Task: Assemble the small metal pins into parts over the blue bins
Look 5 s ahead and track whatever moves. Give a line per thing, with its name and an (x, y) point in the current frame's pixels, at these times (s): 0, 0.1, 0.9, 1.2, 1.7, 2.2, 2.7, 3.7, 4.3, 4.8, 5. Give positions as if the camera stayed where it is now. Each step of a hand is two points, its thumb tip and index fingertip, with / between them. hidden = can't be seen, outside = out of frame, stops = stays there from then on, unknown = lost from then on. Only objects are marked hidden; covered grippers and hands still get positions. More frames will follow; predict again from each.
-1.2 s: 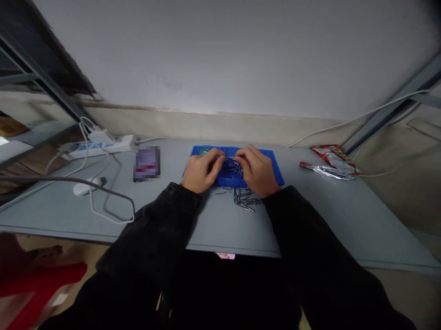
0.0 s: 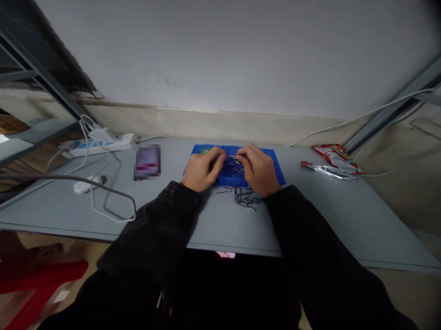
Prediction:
small metal pin: (223, 192) (223, 192) (223, 192) (223, 192) (223, 192) (226, 194) (235, 141) (235, 156) stops
left hand: (225, 158)/(225, 159) (225, 158)/(225, 159) (224, 157)/(224, 158) (225, 162)/(226, 160) (223, 197)/(223, 193) (219, 197)/(217, 197) (231, 147)/(232, 147) (232, 160)/(234, 159) stops
right hand: (239, 156)/(236, 160) (239, 156)/(236, 160) (244, 152)/(241, 156) (242, 152)/(241, 146) (240, 156)/(239, 155) (243, 153)/(243, 156) (241, 147)/(240, 152) (239, 158)/(235, 160) stops

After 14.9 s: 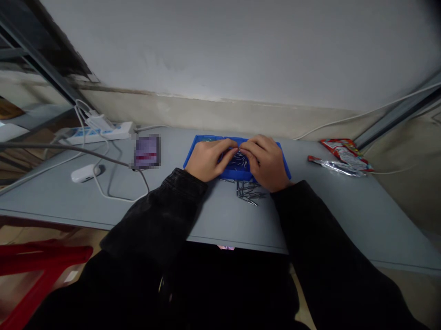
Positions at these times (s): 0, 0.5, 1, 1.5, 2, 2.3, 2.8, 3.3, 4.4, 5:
right hand: (244, 149)/(239, 152) (244, 150)/(239, 152) (243, 150)/(238, 151) (243, 150)/(238, 152) (243, 150)/(238, 152) (244, 149)/(239, 152) (243, 150)/(239, 152) (250, 146)/(248, 153) (243, 148)/(250, 160) (246, 147)/(244, 149)

